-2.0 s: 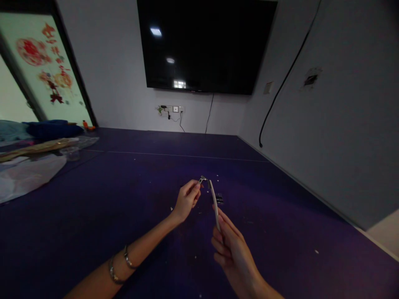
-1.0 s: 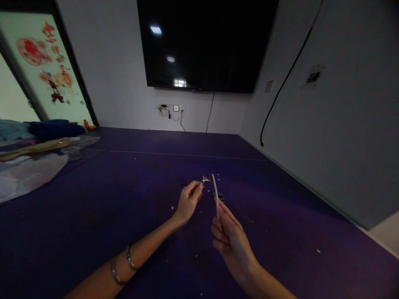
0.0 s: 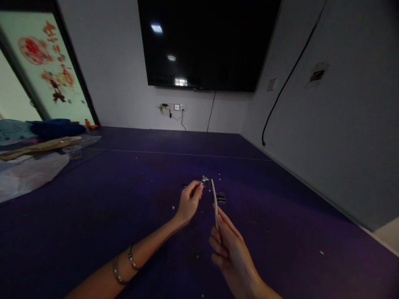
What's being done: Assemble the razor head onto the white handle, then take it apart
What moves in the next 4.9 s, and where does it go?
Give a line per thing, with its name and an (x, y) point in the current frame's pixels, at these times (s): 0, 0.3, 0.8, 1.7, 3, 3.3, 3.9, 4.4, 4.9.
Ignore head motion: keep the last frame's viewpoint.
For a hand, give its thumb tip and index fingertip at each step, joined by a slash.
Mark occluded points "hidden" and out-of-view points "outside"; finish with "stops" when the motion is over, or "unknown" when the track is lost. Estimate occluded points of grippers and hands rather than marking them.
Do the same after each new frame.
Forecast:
grey and black razor handle: (202, 184) (204, 185) (203, 183) (203, 184) (201, 185) (205, 189) (208, 193) (209, 203) (208, 202)
white toothbrush: (216, 207) (216, 200) (217, 202) (215, 206) (228, 183) (221, 187) stops
left hand: (203, 186)/(206, 189) (205, 187)/(207, 191) (204, 186)/(206, 190) (204, 187)/(206, 191) (203, 185)/(207, 189) (204, 187)/(209, 194) (207, 190)/(212, 199) (209, 193)/(216, 203) (209, 193)/(216, 203)
right hand: (218, 214)/(213, 207) (218, 212)/(214, 203) (219, 211)/(214, 203) (217, 216)/(213, 207) (233, 181)/(237, 196) (228, 183)/(234, 199) stops

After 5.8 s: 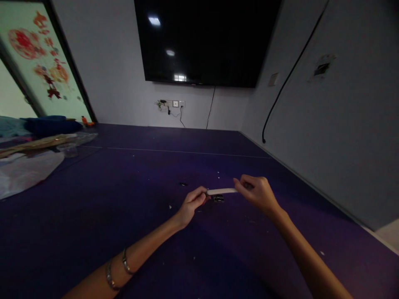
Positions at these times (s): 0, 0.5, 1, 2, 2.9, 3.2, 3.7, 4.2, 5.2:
grey and black razor handle: (206, 195) (206, 193) (203, 188) (198, 189) (200, 191) (199, 191) (197, 193) (200, 207) (199, 209)
white toothbrush: (225, 191) (229, 189) (233, 184) (212, 208) (212, 205) (212, 206) (221, 197) (214, 184) (212, 190)
left hand: (206, 193)/(209, 201) (205, 192)/(208, 199) (202, 187)/(205, 194) (202, 184)/(205, 189) (203, 184)/(205, 190) (203, 184)/(205, 191) (201, 182)/(203, 187) (200, 194)/(204, 198) (200, 197)/(203, 200)
right hand: (235, 181)/(246, 192) (237, 180)/(248, 191) (239, 177)/(247, 188) (212, 223)/(204, 226) (211, 220)/(206, 224) (210, 220)/(204, 224) (217, 205)/(212, 206) (218, 183)/(226, 195) (217, 187)/(225, 197)

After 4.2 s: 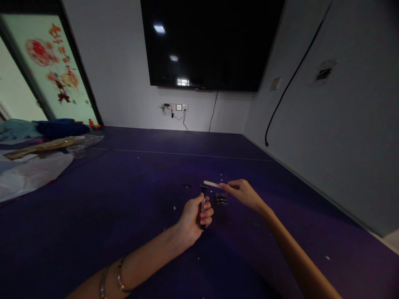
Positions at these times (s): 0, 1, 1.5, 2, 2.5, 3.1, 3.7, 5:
grey and black razor handle: (203, 208) (203, 209) (204, 211) (204, 212) (201, 204) (197, 187) (198, 191) (204, 196)
white toothbrush: (218, 186) (216, 191) (216, 190) (215, 188) (223, 175) (220, 207) (214, 215) (214, 218)
left hand: (203, 195)/(208, 199) (204, 198)/(207, 201) (205, 199)/(208, 202) (205, 200)/(208, 203) (204, 192)/(207, 196) (201, 178)/(202, 184) (203, 182)/(204, 186) (207, 189)/(210, 192)
right hand: (222, 185)/(229, 197) (220, 188)/(228, 199) (220, 189)/(227, 199) (218, 189)/(226, 198) (226, 182)/(224, 177) (217, 197)/(220, 206) (212, 206)/(216, 212) (224, 196)/(221, 195)

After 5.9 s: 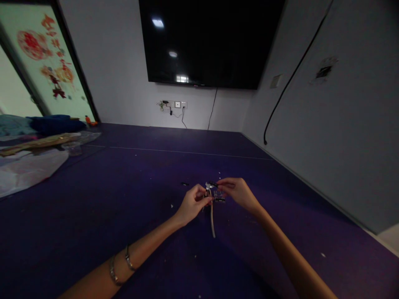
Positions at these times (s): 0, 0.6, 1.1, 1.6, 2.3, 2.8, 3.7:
razor cartridge with green strip: (213, 184) (209, 185) (209, 185) (210, 185) (210, 185) (211, 184) (201, 175)
left hand: (213, 198)/(206, 196) (216, 203)/(207, 199) (216, 203)/(206, 199) (216, 203)/(206, 200) (218, 203)/(206, 199) (217, 200)/(207, 197) (203, 184)/(208, 187)
right hand: (219, 187)/(216, 186) (218, 187)/(212, 186) (217, 187)/(214, 185) (218, 187)/(217, 185) (219, 187)/(221, 186) (219, 186)/(222, 185) (201, 202)/(204, 210)

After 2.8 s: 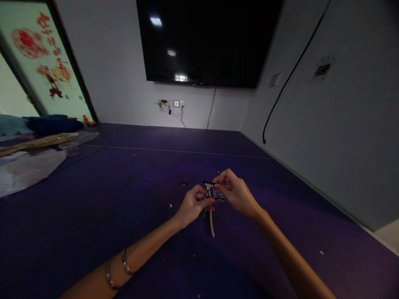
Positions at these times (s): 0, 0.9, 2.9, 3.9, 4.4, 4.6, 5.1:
grey and black razor handle: (207, 197) (200, 195) (203, 205) stops
dark razor cartridge: (184, 183) (184, 183) hidden (196, 183) (204, 190) (204, 190) (212, 185)
razor cartridge with green strip: (209, 183) (200, 175) (203, 190) stops
left hand: (216, 199)/(206, 197) (201, 183)/(207, 186) unknown
right hand: (218, 185)/(220, 183) (200, 202)/(203, 209) (219, 185)/(222, 195) (218, 186)/(214, 185) (211, 193)/(207, 192) (210, 194)/(207, 192) (217, 189)/(215, 188)

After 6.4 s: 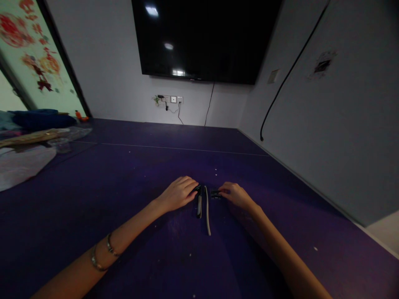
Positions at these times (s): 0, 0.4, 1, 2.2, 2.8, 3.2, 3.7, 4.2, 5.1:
grey and black razor handle: (199, 204) (199, 204) (199, 204) (199, 204) (199, 204) (200, 201) (197, 195) (200, 195) (265, 200)
razor cartridge with green strip: (200, 189) (200, 189) (200, 189) (200, 189) (200, 189) (199, 187) (197, 184) (201, 182) (256, 184)
right hand: (220, 193)/(218, 193) (221, 192)/(217, 193) (220, 192)/(217, 194) (220, 190)/(216, 192) (224, 185)/(220, 186) (222, 184)/(217, 183) (209, 190)/(208, 188) (199, 194)/(202, 188) (259, 194)/(258, 193)

